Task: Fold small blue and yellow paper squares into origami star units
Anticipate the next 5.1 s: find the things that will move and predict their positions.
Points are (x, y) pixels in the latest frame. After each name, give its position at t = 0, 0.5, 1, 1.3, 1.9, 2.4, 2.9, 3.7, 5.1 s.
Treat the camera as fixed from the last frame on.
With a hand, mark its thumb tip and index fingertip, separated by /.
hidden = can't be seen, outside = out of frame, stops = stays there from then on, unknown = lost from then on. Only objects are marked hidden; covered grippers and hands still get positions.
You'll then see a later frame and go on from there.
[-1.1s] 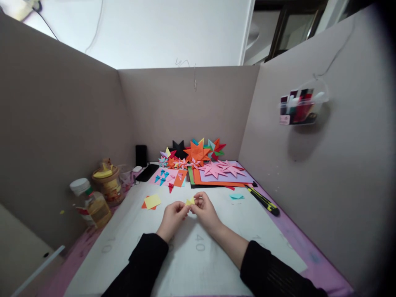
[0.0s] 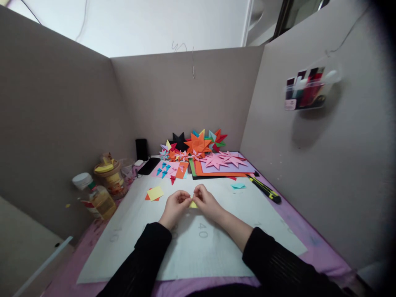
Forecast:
small yellow folded origami paper: (193, 204) (189, 201) (189, 198) (190, 195) (192, 198) (192, 195) (192, 194) (192, 197) (193, 201)
left hand: (191, 200)/(190, 198) (189, 196)/(186, 193) (184, 193)/(182, 191) (187, 197)/(186, 189) (190, 199)/(190, 191) (187, 194)/(187, 192) (187, 195)/(187, 191) (189, 195)/(190, 193) (190, 198)/(190, 198)
right hand: (195, 198)/(195, 195) (193, 200)/(195, 196) (193, 203)/(188, 197) (197, 195)/(194, 194) (197, 194)/(193, 193) (197, 189)/(194, 196) (196, 191)/(191, 194) (193, 195)/(195, 199) (193, 195)/(194, 199)

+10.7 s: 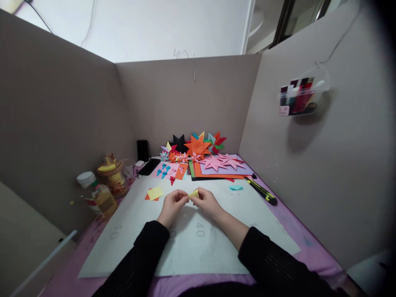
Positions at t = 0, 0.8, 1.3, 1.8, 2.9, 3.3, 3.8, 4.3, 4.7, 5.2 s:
left hand: (189, 198)/(188, 197) (186, 196)/(184, 189) (187, 195)/(187, 192) (186, 194)/(186, 191) (188, 198)/(188, 196) (188, 198)/(189, 196) (188, 200)/(190, 198) stops

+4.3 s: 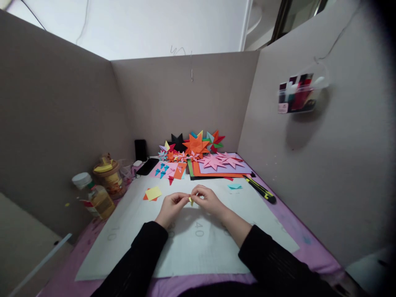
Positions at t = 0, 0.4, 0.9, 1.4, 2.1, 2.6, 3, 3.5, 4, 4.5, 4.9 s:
small yellow folded origami paper: (191, 200) (191, 201) (190, 200) (189, 197) (190, 201) (189, 197) (186, 193) (187, 193) (187, 193) (189, 202) (188, 198)
left hand: (188, 198)/(190, 198) (190, 199)/(191, 200) (188, 196)/(189, 199) (187, 196)/(188, 195) (189, 197)/(191, 199) (185, 194)/(185, 197) (183, 191)/(183, 194) (186, 193)/(187, 194) (184, 191)/(185, 195) (188, 197)/(189, 199) (186, 192)/(187, 193)
right hand: (193, 196)/(193, 199) (190, 197)/(192, 198) (191, 196)/(191, 196) (192, 194)/(192, 196) (191, 196)/(192, 199) (193, 193)/(193, 191) (187, 197)/(187, 196) (190, 195)/(189, 197) (189, 197)/(188, 199) (190, 196)/(191, 199) (191, 194)/(193, 198)

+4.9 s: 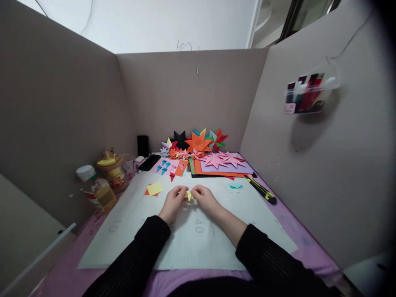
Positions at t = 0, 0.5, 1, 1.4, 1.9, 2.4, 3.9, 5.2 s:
left hand: (187, 189)/(188, 190) (187, 192)/(186, 192) (188, 192)/(187, 195) (189, 192)/(189, 193) (186, 192)/(184, 187) (190, 195)/(188, 192) (185, 195)/(186, 199) (187, 194)/(190, 195)

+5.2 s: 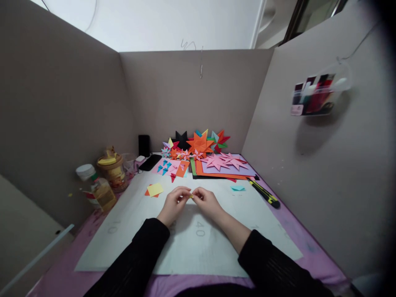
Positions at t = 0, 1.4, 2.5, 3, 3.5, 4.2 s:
small yellow folded origami paper: (192, 196) (188, 189) (186, 190) (183, 194) (187, 204) (186, 190)
left hand: (188, 195)/(191, 197) (185, 191)/(184, 191) (186, 191)/(181, 188) (189, 195)/(187, 195) (185, 199)/(188, 201) (189, 193)/(190, 194)

